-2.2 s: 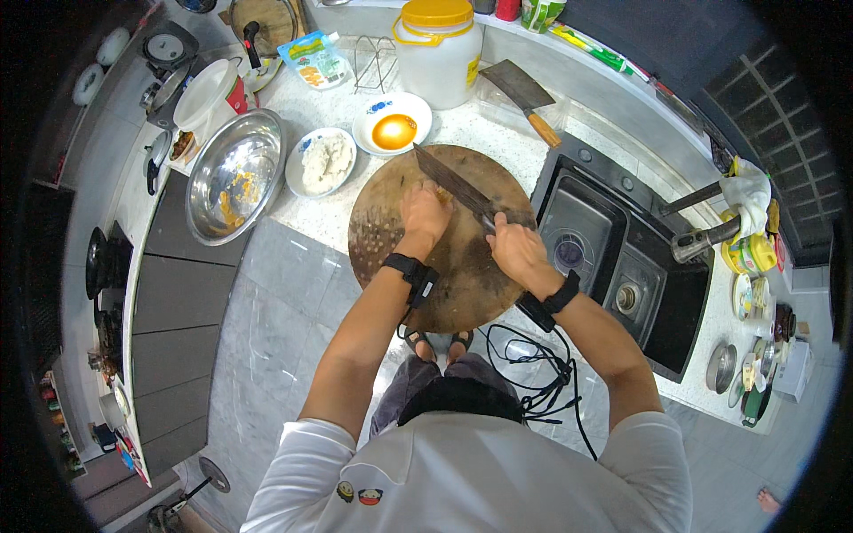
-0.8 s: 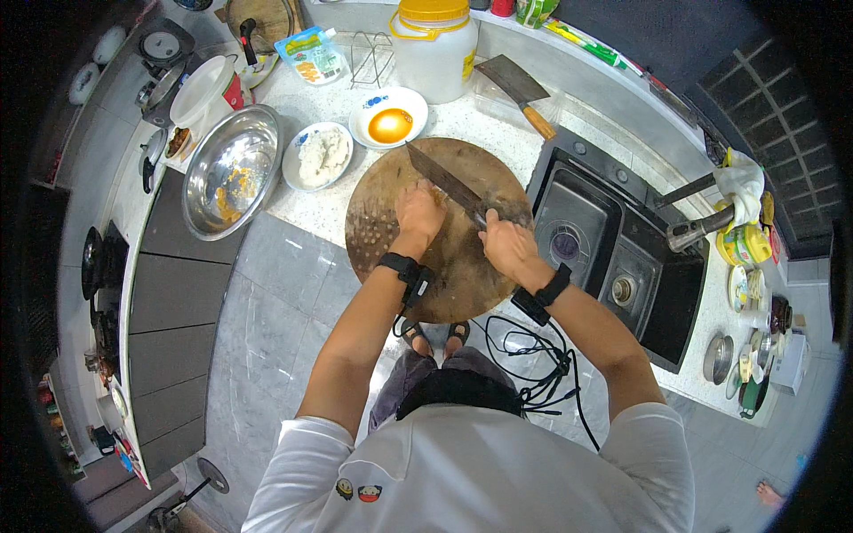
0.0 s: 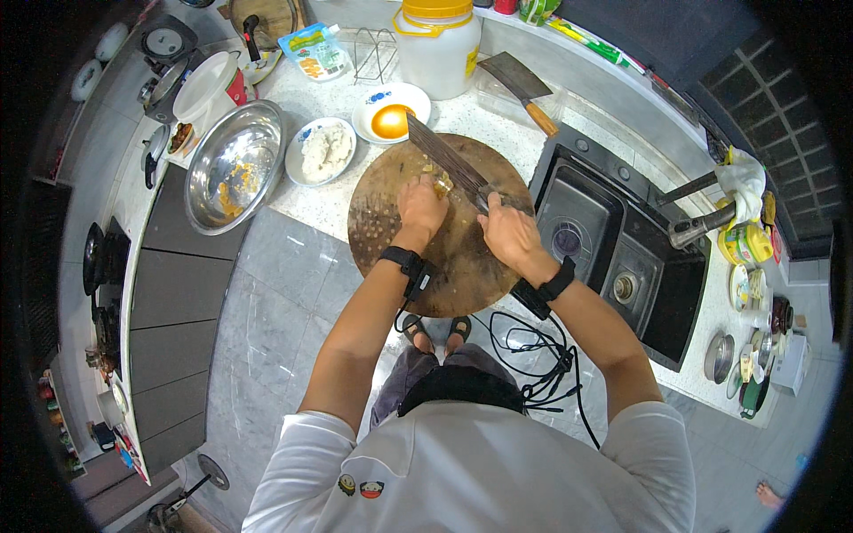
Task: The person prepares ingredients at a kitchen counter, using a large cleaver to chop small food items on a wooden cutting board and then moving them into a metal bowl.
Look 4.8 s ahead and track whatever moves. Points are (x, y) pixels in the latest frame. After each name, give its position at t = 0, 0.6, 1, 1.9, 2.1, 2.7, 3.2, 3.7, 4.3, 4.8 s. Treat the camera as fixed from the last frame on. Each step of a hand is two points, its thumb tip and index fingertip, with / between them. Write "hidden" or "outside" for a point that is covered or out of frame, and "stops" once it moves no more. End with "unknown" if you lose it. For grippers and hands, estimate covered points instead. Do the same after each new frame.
large cleaver with patterned blade and dark handle: (453, 165) (454, 181) (465, 171) (493, 171) (496, 169) (494, 170) (495, 171) (460, 186) (457, 180) (459, 177)
left hand: (444, 199)/(430, 183) (446, 195)/(428, 181) (438, 192)/(430, 181) (440, 176)/(434, 171) (442, 177)/(437, 173) (290, 161)/(285, 164) (353, 165)/(342, 151) (448, 198)/(435, 183) stops
right hand: (485, 217)/(498, 211) (486, 227)/(498, 222) (493, 221)/(505, 213) (513, 226)/(527, 219) (515, 227)/(529, 219) (511, 226)/(526, 212) (512, 230)/(528, 222) (488, 235)/(501, 226) (482, 227)/(495, 221) (483, 227)/(496, 219)

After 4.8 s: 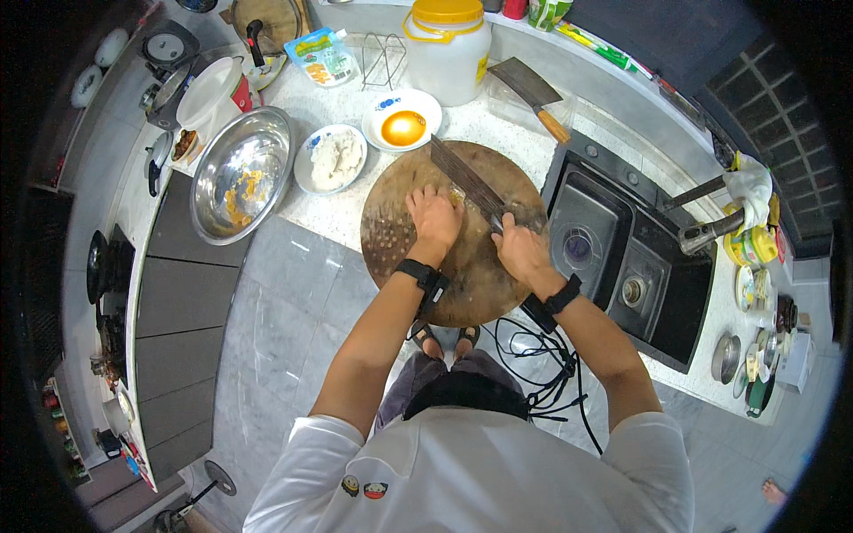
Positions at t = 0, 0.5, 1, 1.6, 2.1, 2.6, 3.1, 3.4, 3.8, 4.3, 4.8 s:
large cleaver with patterned blade and dark handle: (472, 185) (500, 173) (510, 176) (510, 173) (503, 174) (512, 178) (513, 184) (499, 177) (476, 181) stops
yellow-orange food chunk: (440, 210) (440, 210) (440, 210) (440, 210) (440, 210) (440, 210) (442, 206) (460, 189) (460, 196) (457, 188) (455, 189)
pale yellow food pieces: (457, 199) (463, 195) hidden hidden (261, 167) (247, 172) (247, 172) hidden hidden hidden hidden
left hand: (459, 205)/(446, 193) (463, 203)/(459, 179) (462, 196)/(461, 180) (411, 174)/(404, 169) (267, 163)/(240, 165) (406, 215)/(394, 196) (443, 216)/(432, 198) (463, 202)/(449, 185) (461, 207)/(452, 194) (456, 202)/(446, 191) (453, 196)/(443, 186)
right hand: (497, 236)/(510, 227) (517, 230)/(532, 223) (525, 234)/(539, 225) (523, 232)/(538, 219) (518, 235)/(533, 225) (524, 239)/(539, 229) (524, 247)/(540, 238) (517, 238)/(531, 229) (499, 236)/(513, 227) stops

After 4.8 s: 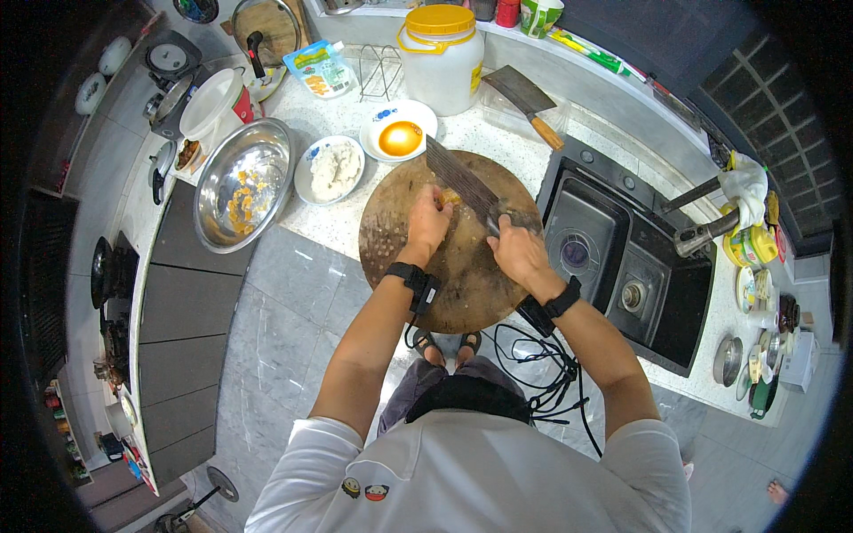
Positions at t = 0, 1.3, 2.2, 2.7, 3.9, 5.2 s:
large cleaver with patterned blade and dark handle: (467, 185) (488, 171) (464, 185) (460, 185) (494, 188) (487, 195)
left hand: (449, 205)/(439, 195) (441, 196)/(431, 183) (449, 204)/(439, 192) (449, 205)/(439, 190) (440, 198)/(439, 184) (459, 203)/(445, 178)
right hand: (493, 239)/(505, 228) (507, 231)/(521, 221) (492, 236)/(505, 227) (489, 236)/(502, 226) (509, 244)/(522, 238) (496, 251)/(510, 246)

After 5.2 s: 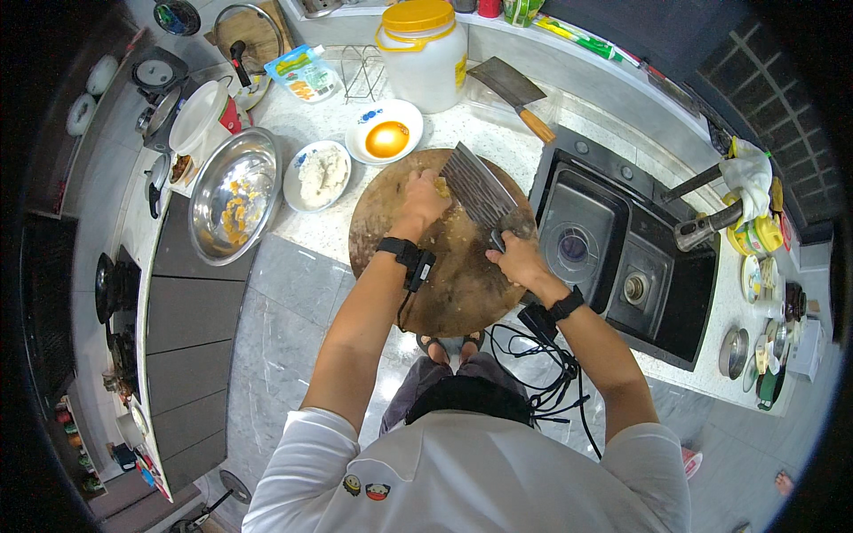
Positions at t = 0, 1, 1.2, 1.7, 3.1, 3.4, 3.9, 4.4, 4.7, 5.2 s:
large cleaver with patterned blade and dark handle: (478, 193) (474, 196) (476, 194) (390, 194) (287, 201) (363, 201) (479, 234) (507, 216) (551, 210) (541, 228)
yellow-orange food chunk: (441, 188) (438, 190) (441, 183) (368, 179) (241, 198) stops
left hand: (450, 202)/(435, 177) (446, 191)/(430, 170) (447, 189)/(431, 168) (369, 186)/(356, 165) (220, 203)/(206, 183) (278, 215)/(275, 196) (387, 258)/(386, 248) (399, 264)/(394, 254) (410, 258)/(406, 247) (405, 260)/(401, 248)
right hand: (490, 251)/(504, 244) (484, 259)/(494, 254) (485, 262)/(493, 253) (400, 272)/(411, 266) (302, 270)/(316, 268) (372, 281)/(389, 273) (527, 298)/(527, 272) (540, 278)/(544, 254) (558, 267)/(563, 258) (564, 258)/(548, 269)

